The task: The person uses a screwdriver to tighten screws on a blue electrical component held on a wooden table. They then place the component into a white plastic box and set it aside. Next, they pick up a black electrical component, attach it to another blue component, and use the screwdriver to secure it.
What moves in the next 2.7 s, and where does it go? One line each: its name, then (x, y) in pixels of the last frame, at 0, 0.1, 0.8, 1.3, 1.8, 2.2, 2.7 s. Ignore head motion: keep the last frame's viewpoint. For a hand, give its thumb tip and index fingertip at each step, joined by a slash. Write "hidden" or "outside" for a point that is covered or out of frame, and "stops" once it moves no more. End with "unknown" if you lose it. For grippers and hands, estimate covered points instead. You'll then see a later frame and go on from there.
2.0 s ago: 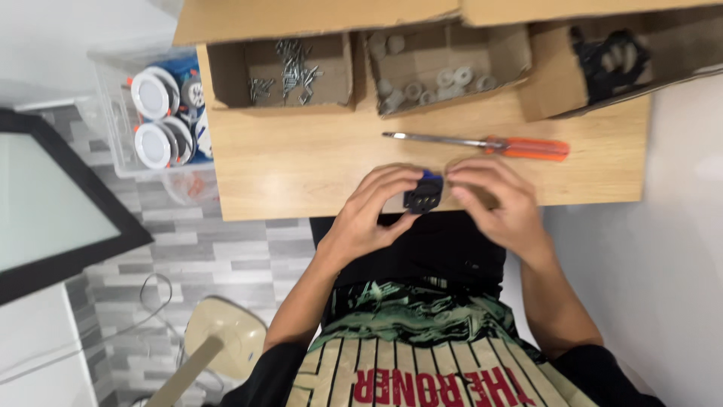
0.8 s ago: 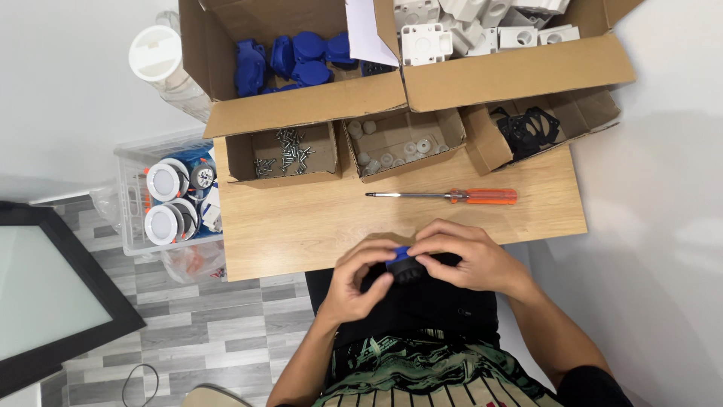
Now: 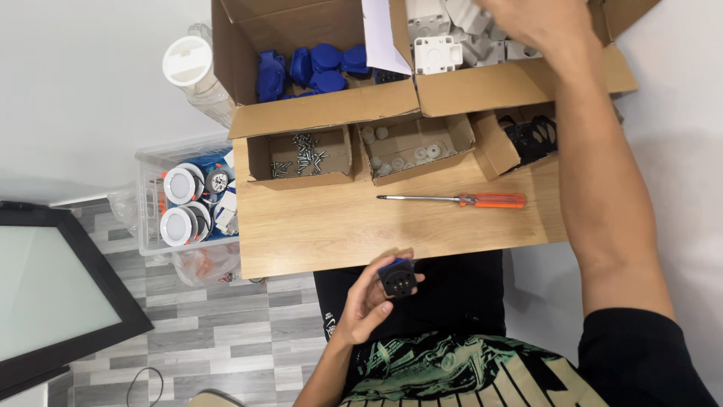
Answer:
blue and black socket with flip lid: (398, 279) (397, 281) (371, 263) (346, 253) (386, 248) stops
white plastic socket box: hidden hidden (474, 169) (386, 247) stops
left hand: (394, 310)/(398, 265) (395, 312)/(398, 269) (365, 288)/(364, 253) (359, 280)/(338, 251) (402, 271)/(386, 241) (402, 269)/(392, 240) (404, 267)/(392, 239)
right hand: outside/(512, 16) (465, 0)/(491, 4) (481, 208)/(493, 140) (397, 271)/(387, 231) (403, 267)/(390, 230) stops

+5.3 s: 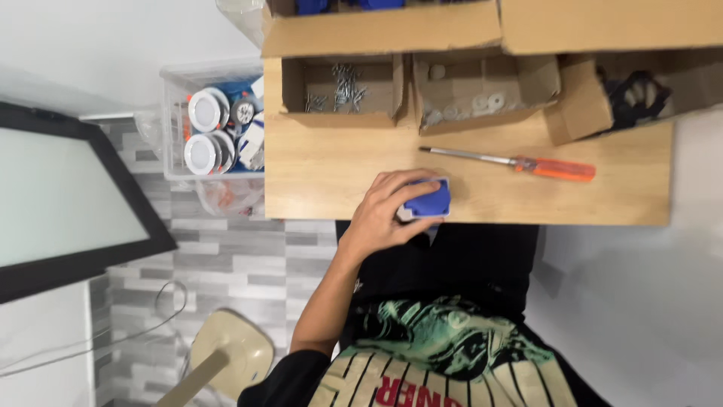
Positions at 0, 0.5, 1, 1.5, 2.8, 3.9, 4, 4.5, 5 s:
blue and black socket with flip lid: (428, 199) (427, 197) (427, 202) (426, 206) (421, 217) (407, 217) (407, 216) (412, 222) (420, 235)
white plastic socket box: (424, 202) (422, 201) (421, 205) (420, 211) (418, 217) (414, 212) (414, 211) (418, 210) (425, 215)
small round white plastic cap: hidden hidden hidden hidden (462, 127) (441, 225) (440, 225) (441, 228) (454, 229)
left hand: (443, 226)/(442, 190) (437, 230)/(438, 187) (432, 230)/(432, 195) (438, 242)/(428, 207) (437, 252)/(418, 220) (430, 242)/(406, 213) (430, 242)/(406, 214) (433, 245)/(413, 222) (441, 250)/(422, 238)

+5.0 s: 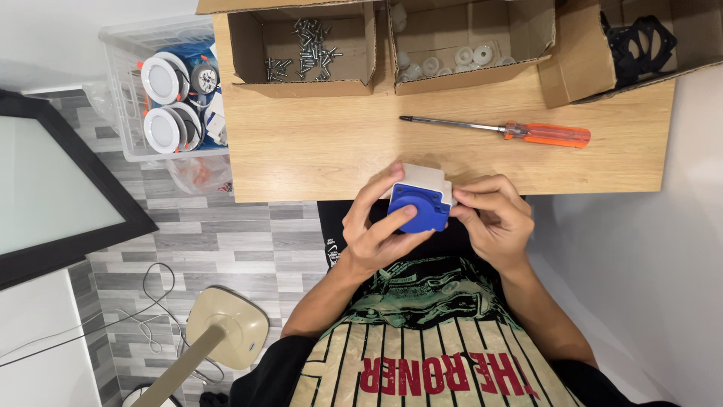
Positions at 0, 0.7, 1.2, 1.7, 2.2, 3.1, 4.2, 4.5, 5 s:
blue and black socket with flip lid: (418, 209) (413, 210) (419, 220) (408, 210) (409, 189) (411, 179) (413, 175) (415, 175) (409, 188)
white plastic socket box: (423, 187) (422, 188) (420, 190) (416, 190) (414, 175) (409, 176) (410, 173) (413, 172) (408, 190)
orange-handled screwdriver: (497, 129) (497, 129) (497, 129) (497, 129) (497, 129) (539, 136) (373, 23) (436, 44) (534, 152)
small silver screw: hidden hidden hidden hidden hidden hidden (296, 31) (298, 38) (362, 130)
left hand: (441, 223)/(421, 213) (437, 227)/(413, 214) (432, 227)/(421, 232) (431, 230)/(404, 214) (434, 212)/(407, 192) (441, 201)/(411, 178) (441, 200)/(414, 170) (441, 208)/(415, 169) (349, 168)/(330, 142)
right hand: (453, 207)/(457, 195) (452, 209)/(449, 213) (461, 215)/(447, 202) (444, 209)/(448, 200) (488, 184)/(514, 168) (639, 169)/(632, 135) (420, 28)/(429, 13) (532, 48)/(559, 27) (658, 168)/(678, 139)

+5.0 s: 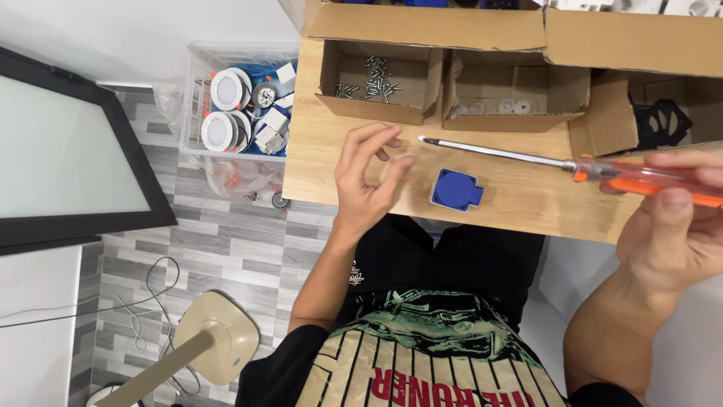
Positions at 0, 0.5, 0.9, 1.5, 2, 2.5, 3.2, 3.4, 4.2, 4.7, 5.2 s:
orange-handled screwdriver: (576, 167) (569, 190) (573, 190) (566, 191) (562, 190) (609, 194) (554, 150) (540, 149) (538, 164) stops
small silver screw: (421, 138) (421, 168) (406, 175) (413, 178) (422, 181) (473, 201) (483, 174) stops
left hand: (410, 163)/(400, 136) (423, 169)/(428, 164) (417, 183)/(417, 175) (414, 188)/(416, 178) (421, 192)/(424, 184) (477, 231)/(461, 183) (476, 225)/(461, 178) stops
right hand: (683, 196)/(701, 173) (677, 217)/(698, 196) (679, 213)/(695, 194) (665, 210)/(682, 193) (655, 211)/(685, 186) outside/(695, 132) (591, 164)/(638, 93) (570, 162)/(590, 93) (573, 186)/(561, 134) (541, 189)/(555, 136) (514, 183)/(546, 137)

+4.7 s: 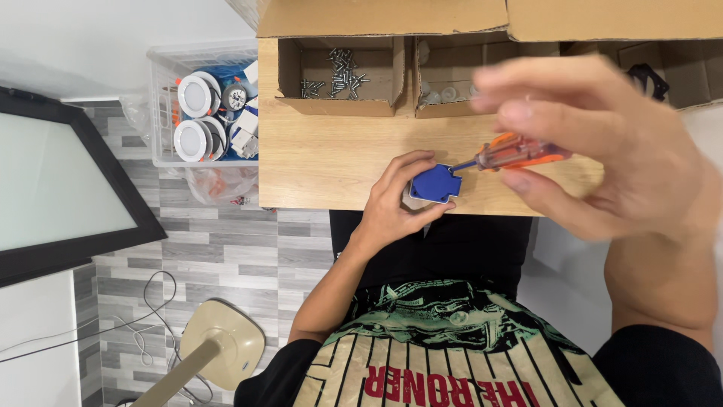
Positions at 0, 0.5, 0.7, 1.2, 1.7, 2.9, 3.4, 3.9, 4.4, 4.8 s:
right hand: (508, 180)/(513, 126) (482, 175)/(505, 127) (453, 180)/(503, 115) (511, 176)/(503, 116) (467, 172)/(500, 103) (485, 169)/(490, 116) (428, 180)/(475, 113) (477, 185)/(481, 117) (454, 203)/(476, 124) (492, 179)/(485, 119)

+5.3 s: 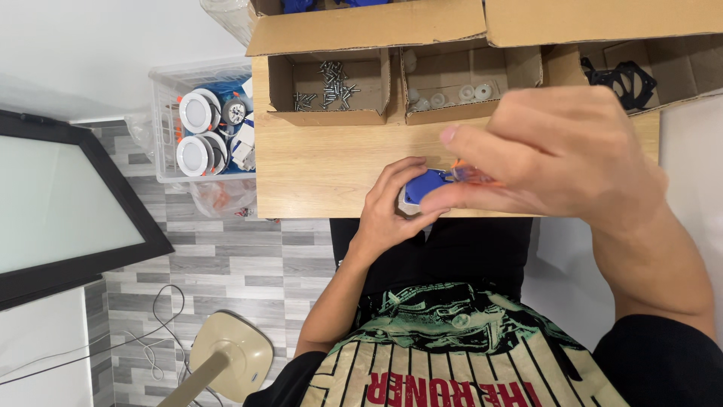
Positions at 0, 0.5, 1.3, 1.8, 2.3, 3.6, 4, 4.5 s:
white plastic socket box: (418, 197) (420, 197) (421, 198) (421, 197) (421, 196) (426, 186) stops
orange-handled screwdriver: (468, 172) (470, 172) (466, 168) (475, 180) (469, 172) (503, 105) (397, 74) (417, 67)
small silver screw: (443, 175) (442, 175) hidden hidden hidden (438, 167) stops
left hand: (446, 213)/(427, 175) (450, 216)/(426, 175) (451, 216)/(427, 174) (451, 216)/(427, 175) (451, 215)/(423, 177) (461, 204)/(422, 168) (460, 199)/(421, 162) (462, 203)/(425, 167)
right hand: (423, 216)/(452, 144) (480, 198)/(454, 148) (480, 185)/(452, 150) (531, 164)/(442, 174) (476, 193)/(471, 153) (562, 123)/(559, 74) (436, 101)/(433, 71) (466, 90)/(475, 63)

